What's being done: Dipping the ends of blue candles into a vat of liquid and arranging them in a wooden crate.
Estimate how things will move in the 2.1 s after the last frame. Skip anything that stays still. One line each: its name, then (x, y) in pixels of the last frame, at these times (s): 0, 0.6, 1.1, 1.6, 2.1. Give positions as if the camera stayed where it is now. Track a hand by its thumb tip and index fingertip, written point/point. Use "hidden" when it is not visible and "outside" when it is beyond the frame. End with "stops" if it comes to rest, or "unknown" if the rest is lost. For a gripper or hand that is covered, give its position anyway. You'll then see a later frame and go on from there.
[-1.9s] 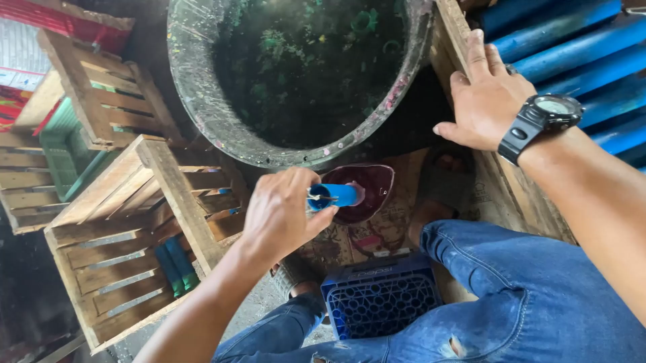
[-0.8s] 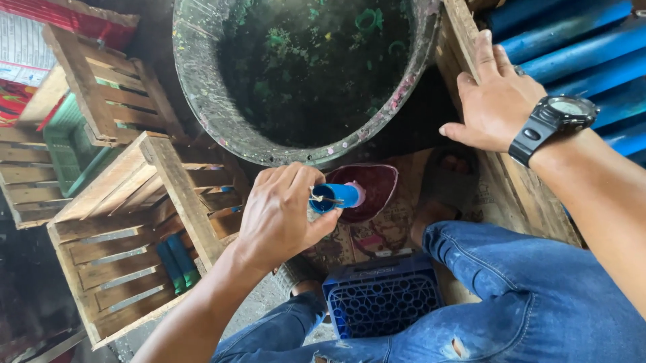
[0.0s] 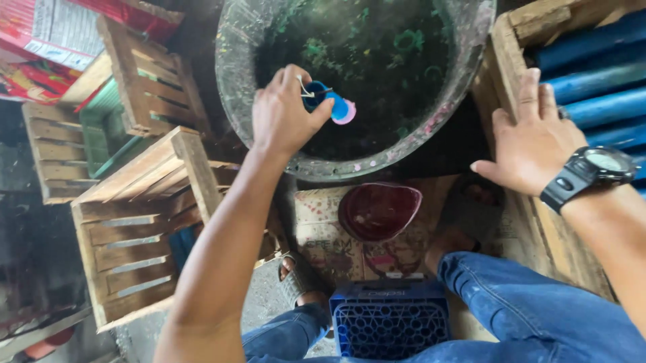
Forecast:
blue tube candle with pink tip: (331, 104) (335, 117) (275, 79) (320, 87) (292, 43)
left hand: (330, 100)/(306, 84) (332, 110)/(315, 97) (292, 100)/(259, 71) (331, 163)/(309, 114) (304, 77)/(287, 48)
right hand: (475, 168)/(504, 122) (473, 167)/(501, 117) (391, 122)/(387, 107) (347, 57)/(353, 85) (311, 105)/(304, 46)

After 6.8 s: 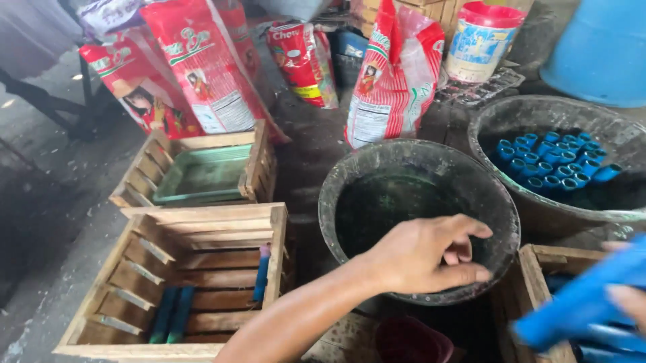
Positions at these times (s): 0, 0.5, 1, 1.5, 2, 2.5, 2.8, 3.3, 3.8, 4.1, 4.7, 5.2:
blue tube candle with white wick: (591, 295) (520, 298) (542, 302) (531, 299) (489, 280) (463, 292) (428, 326) (417, 334) (451, 321) (454, 317) (458, 316) (451, 319)
left hand: (481, 276)/(483, 235) (504, 318)/(494, 291) (536, 332)/(520, 328) (536, 333)/(508, 283) (458, 249)/(454, 239) (451, 286)/(453, 263) (425, 338)/(429, 313) (415, 346)/(416, 321) (448, 332)/(447, 305) (450, 329)/(449, 299) (453, 323)/(452, 297) (451, 330)/(447, 302)
right hand: (571, 285)/(581, 248) (502, 308)/(510, 281) (519, 312)/(533, 284) (513, 312)/(526, 283) (558, 301)/(538, 283) (550, 316)/(540, 294) (537, 325)/(531, 302) (531, 328)/(524, 306) (528, 332)/(521, 307) (524, 332)/(517, 308) (521, 338)/(513, 312) (519, 342)/(513, 312)

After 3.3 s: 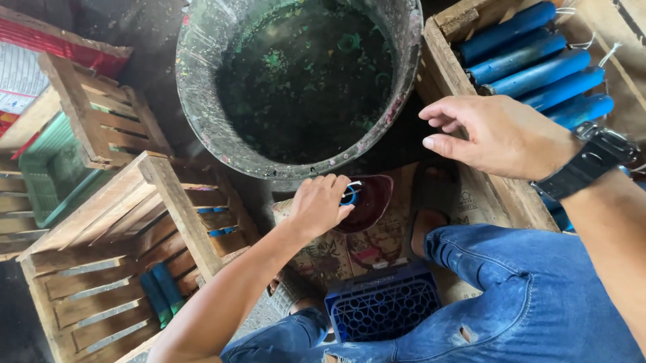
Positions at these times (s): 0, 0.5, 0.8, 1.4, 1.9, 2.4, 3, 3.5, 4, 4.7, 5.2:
blue tube candle with white wick: (348, 195) (345, 189) (340, 189) (342, 185) (342, 189) (289, 104) (304, 122) (285, 115) (329, 173) (356, 193) (347, 187)
left hand: (351, 206)/(343, 183) (347, 201)/(333, 174) (343, 203)/(325, 173) (342, 195)/(326, 169) (347, 200)/(331, 173) (288, 101)/(262, 87) (308, 119)/(290, 110) (285, 114)/(259, 97) (332, 175)/(316, 149) (362, 206)/(350, 181) (353, 199)/(337, 174)
right hand: (428, 144)/(422, 116) (426, 151)/(419, 119) (421, 155)/(416, 123) (419, 165)/(413, 130) (421, 167)/(415, 128) (421, 176)/(414, 138) (425, 175)/(415, 132) (421, 172)/(415, 133) (416, 177)/(410, 137) stops

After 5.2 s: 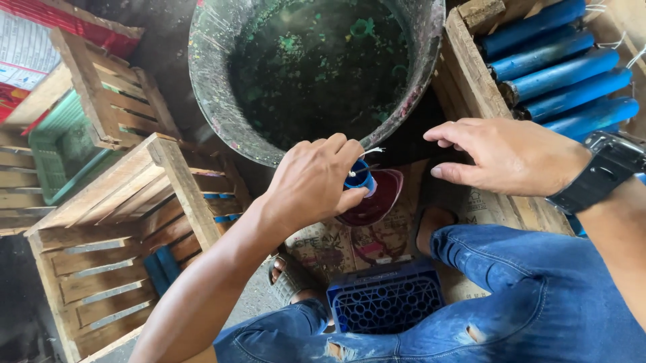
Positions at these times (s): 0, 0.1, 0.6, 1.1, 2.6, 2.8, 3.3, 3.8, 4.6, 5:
blue tube candle with white wick: (359, 178) (359, 178) (359, 181) (308, 93) (339, 154) (358, 181) (362, 189) (358, 181) (352, 167) (314, 111)
left hand: (365, 191)/(349, 164) (364, 191)/(348, 165) (365, 194)/(348, 166) (310, 94)/(285, 74) (341, 159)/(324, 132) (361, 188)/(352, 162) (364, 203)/(356, 177) (360, 196)/(347, 167) (353, 176)/(335, 145) (314, 111)/(296, 91)

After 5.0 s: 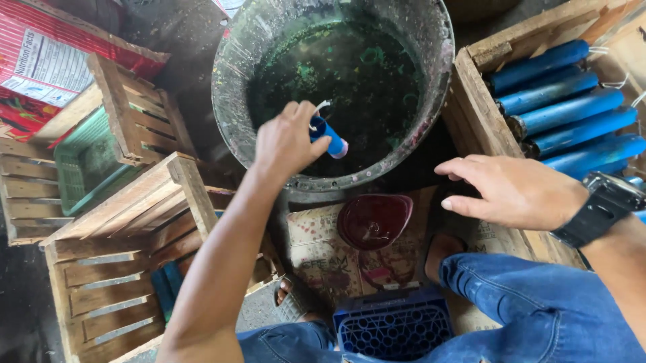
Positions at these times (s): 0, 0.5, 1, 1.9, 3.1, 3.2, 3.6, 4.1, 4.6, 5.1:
blue tube candle with white wick: (328, 138) (326, 142) (316, 133) (376, 216) (376, 213) (376, 215) (356, 172) (326, 146) (323, 138) (321, 143)
left hand: (328, 139)/(311, 119) (329, 142)/(316, 132) (315, 132)/(297, 114) (378, 229)/(371, 202) (379, 226)/(367, 198) (379, 227)/(367, 199) (354, 172)/(336, 149) (327, 150)/(317, 137) (319, 136)/(306, 121) (319, 143)/(300, 122)

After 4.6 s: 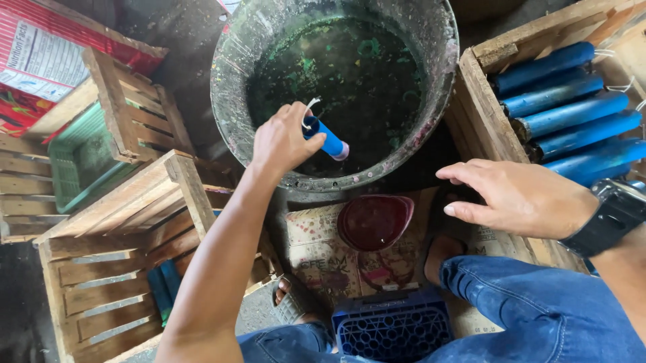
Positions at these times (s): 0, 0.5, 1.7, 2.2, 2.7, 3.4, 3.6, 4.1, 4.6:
blue tube candle with white wick: (325, 138) (325, 144) (378, 208) (371, 197) (369, 193) (332, 141) (333, 139) (337, 127) (338, 118)
left hand: (321, 136)/(307, 120) (322, 144)/(303, 121) (374, 217)/(366, 193) (369, 208)/(360, 174) (367, 198)/(352, 171) (333, 142)/(323, 129) (335, 143)/(324, 130) (342, 140)/(326, 114) (337, 192)/(343, 164)
right hand: (448, 209)/(439, 171) (447, 209)/(440, 168) (449, 209)/(439, 171) (447, 209)/(441, 171) (448, 210)/(440, 173) (450, 206)/(440, 170) (448, 205)/(437, 172) (398, 158)/(392, 158) (345, 128)/(344, 132)

